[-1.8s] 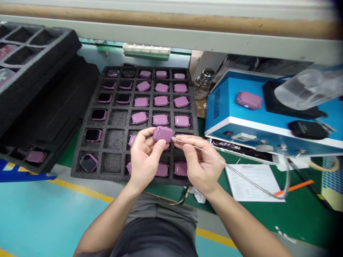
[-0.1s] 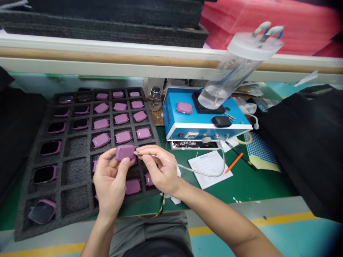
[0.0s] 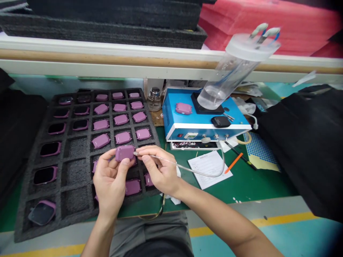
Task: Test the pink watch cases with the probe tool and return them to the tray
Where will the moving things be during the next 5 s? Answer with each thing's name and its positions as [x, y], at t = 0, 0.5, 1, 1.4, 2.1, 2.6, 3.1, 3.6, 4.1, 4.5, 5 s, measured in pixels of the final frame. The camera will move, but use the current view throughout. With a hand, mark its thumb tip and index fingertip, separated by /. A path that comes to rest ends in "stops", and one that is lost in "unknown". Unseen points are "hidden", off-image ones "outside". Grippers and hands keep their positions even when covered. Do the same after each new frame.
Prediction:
probe with clear tube: [146, 156] [146, 156] [146, 155] [146, 155] [147, 154] [146, 164] [145, 164] [145, 163] [147, 159] [146, 158] [145, 158]
pink watch case: [125, 153] [125, 153] [124, 153] [125, 153] [126, 152] [85, 196] [77, 206] stops
pink watch case: [80, 125] [80, 125] [80, 125] [80, 125] [80, 125] [80, 125] [80, 125] [84, 129] [127, 154] stops
left hand: [129, 157]/[119, 151] [129, 157]/[119, 150] [129, 157]/[119, 151] [129, 157]/[119, 151] [129, 158]/[118, 151] [83, 203]/[72, 194] [66, 187]/[67, 176] [85, 132]/[90, 127] [128, 160]/[120, 151] stops
right hand: [144, 157]/[137, 156] [144, 157]/[137, 156] [144, 157]/[136, 156] [144, 157]/[137, 156] [144, 156]/[137, 156] [146, 166]/[142, 163] [145, 166]/[141, 164] [145, 165]/[139, 163] [148, 161]/[142, 159] stops

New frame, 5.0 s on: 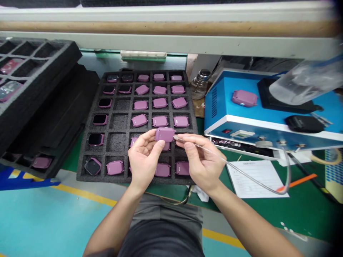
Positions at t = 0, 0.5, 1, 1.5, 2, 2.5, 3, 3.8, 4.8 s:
probe with clear tube: [185, 141] [185, 140] [188, 137] [187, 138] [186, 139] [186, 139] [186, 138] [186, 138] [182, 148]
pink watch case: [165, 134] [165, 134] [165, 131] [165, 131] [165, 132] [165, 132] [166, 132] [166, 132] [111, 148]
left hand: [166, 140]/[157, 130] [166, 141]/[157, 133] [165, 138]/[156, 130] [165, 138]/[156, 129] [166, 139]/[157, 130] [166, 140]/[157, 131] [166, 138]/[156, 130] [166, 138]/[156, 130] [113, 151]/[109, 144]

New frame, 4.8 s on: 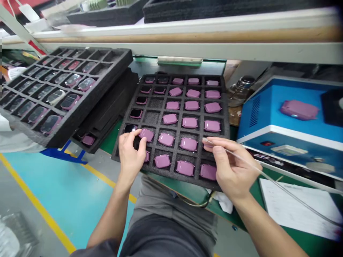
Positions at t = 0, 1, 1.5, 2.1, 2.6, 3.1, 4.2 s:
probe with clear tube: [215, 146] [219, 143] [221, 141] [218, 141] [218, 140] [221, 138] [223, 138]
pink watch case: hidden [173, 107] [205, 131] [205, 133] [205, 132] [206, 130] [206, 130]
left hand: [146, 138]/[143, 131] [174, 102]/[173, 98] [207, 136]/[201, 129] [207, 136]/[202, 130] [207, 137]/[203, 129] [207, 135]/[202, 126] [208, 135]/[202, 126]
right hand: [216, 147]/[212, 143] [216, 145]/[211, 140] [220, 145]/[216, 139] [219, 144]/[213, 139] [219, 144]/[213, 139] [221, 140]/[215, 136] [222, 139]/[215, 136]

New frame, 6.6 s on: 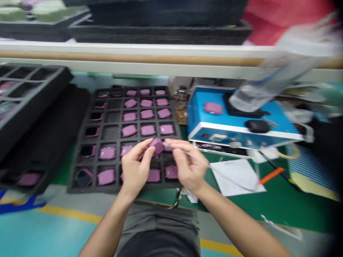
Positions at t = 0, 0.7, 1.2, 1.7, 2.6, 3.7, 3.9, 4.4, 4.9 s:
pink watch case: [156, 146] [113, 135] [111, 134] stops
pink watch case: [116, 93] [116, 93] [116, 93] [118, 94] [160, 144] [159, 145] [160, 144] stops
left hand: [152, 146]/[152, 139] [114, 128]/[123, 127] [114, 139]/[117, 132] [117, 97]/[120, 93] [163, 150]/[159, 142] [164, 150]/[161, 143] [164, 150]/[161, 142] [165, 148]/[158, 140] [165, 148]/[158, 139]

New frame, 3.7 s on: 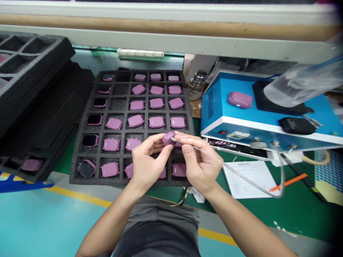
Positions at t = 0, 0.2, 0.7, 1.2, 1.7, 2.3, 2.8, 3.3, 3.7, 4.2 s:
probe with clear tube: [183, 143] [186, 143] [187, 140] [187, 140] [186, 140] [186, 141] [186, 141] [187, 142] [195, 146] [187, 146]
pink watch case: [169, 138] [170, 137] [171, 135] [171, 135] [170, 135] [169, 136] [169, 136] [169, 136] [167, 139] [117, 104]
left hand: [174, 145]/[171, 136] [174, 145]/[171, 136] [176, 143]/[168, 132] [175, 143]/[168, 132] [175, 143]/[168, 132] [173, 145]/[170, 134] [174, 144]/[169, 133] [173, 144]/[168, 132] [159, 140]/[158, 128] [96, 126]/[101, 117]
right hand: [185, 146]/[179, 142] [186, 144]/[180, 141] [187, 142]/[179, 140] [186, 142]/[178, 139] [185, 142]/[178, 139] [185, 144]/[179, 140] [185, 143]/[178, 140] [184, 142]/[177, 139] [193, 149]/[186, 146] [188, 150]/[182, 146]

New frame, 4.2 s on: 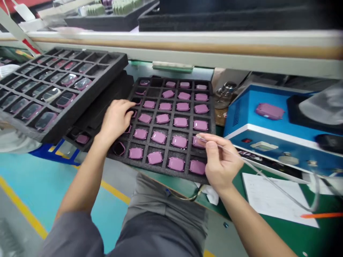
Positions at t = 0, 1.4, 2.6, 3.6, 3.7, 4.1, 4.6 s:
pink watch case: [118, 148] [182, 136] [188, 136] stops
left hand: [133, 115]/[137, 110] [185, 139]/[182, 134] [190, 142]/[189, 136] [191, 138]/[186, 131] stops
right hand: [209, 143]/[203, 140] [211, 142]/[204, 140] [203, 141]/[198, 137] [205, 136]/[198, 134] stops

